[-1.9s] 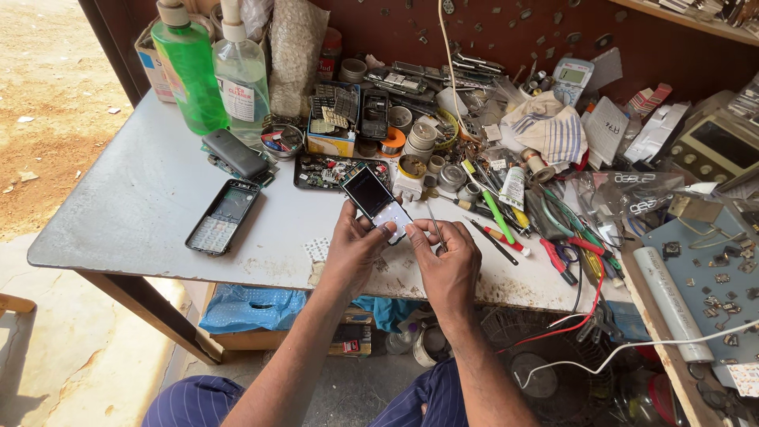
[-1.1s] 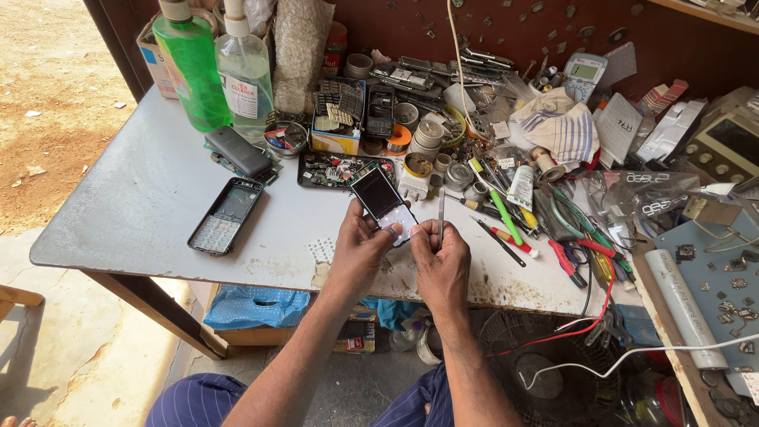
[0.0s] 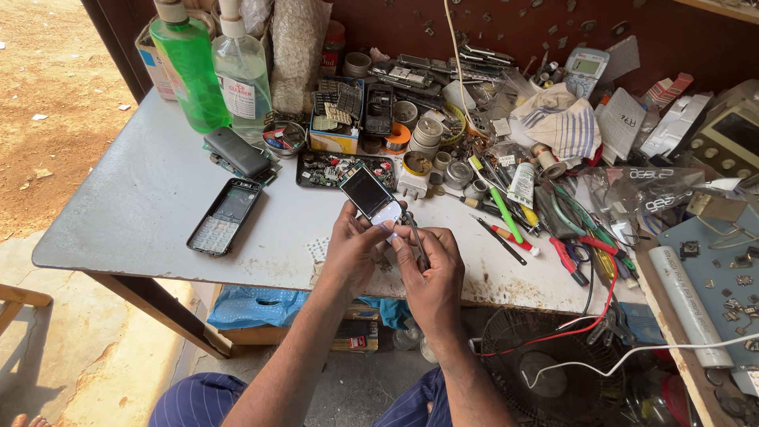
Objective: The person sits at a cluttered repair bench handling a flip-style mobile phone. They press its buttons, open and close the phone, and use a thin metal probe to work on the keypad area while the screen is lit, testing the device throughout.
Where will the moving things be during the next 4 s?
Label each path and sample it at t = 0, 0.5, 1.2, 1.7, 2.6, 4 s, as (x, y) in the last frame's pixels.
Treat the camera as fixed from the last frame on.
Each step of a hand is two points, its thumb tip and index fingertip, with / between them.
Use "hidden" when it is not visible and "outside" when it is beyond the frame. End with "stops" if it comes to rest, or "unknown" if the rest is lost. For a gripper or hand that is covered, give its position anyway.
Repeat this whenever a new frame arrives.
right hand: (397, 241)/(398, 230) (398, 245)/(392, 225) (400, 229)/(414, 220) (406, 228)/(408, 229) (400, 238)/(403, 229) (393, 245)/(398, 231)

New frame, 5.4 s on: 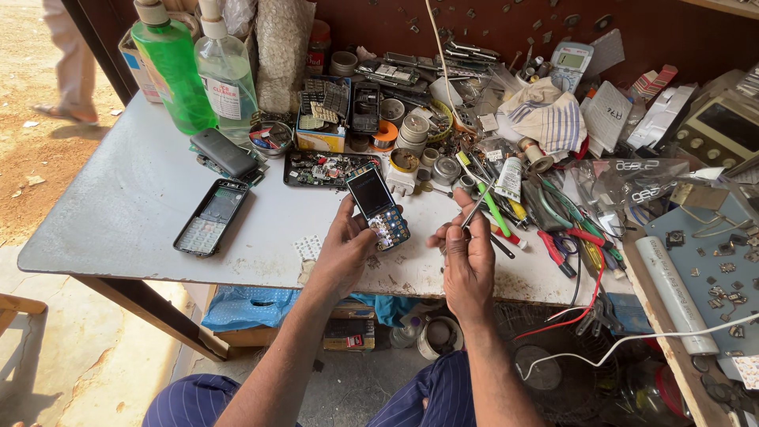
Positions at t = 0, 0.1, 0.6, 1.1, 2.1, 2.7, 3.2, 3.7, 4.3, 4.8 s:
thin metal tweezers: (473, 210) (471, 214) (469, 234) (444, 248) stops
right hand: (454, 230)/(457, 201) (451, 229)/(454, 205) (445, 239)/(452, 225) (425, 247)/(437, 243) stops

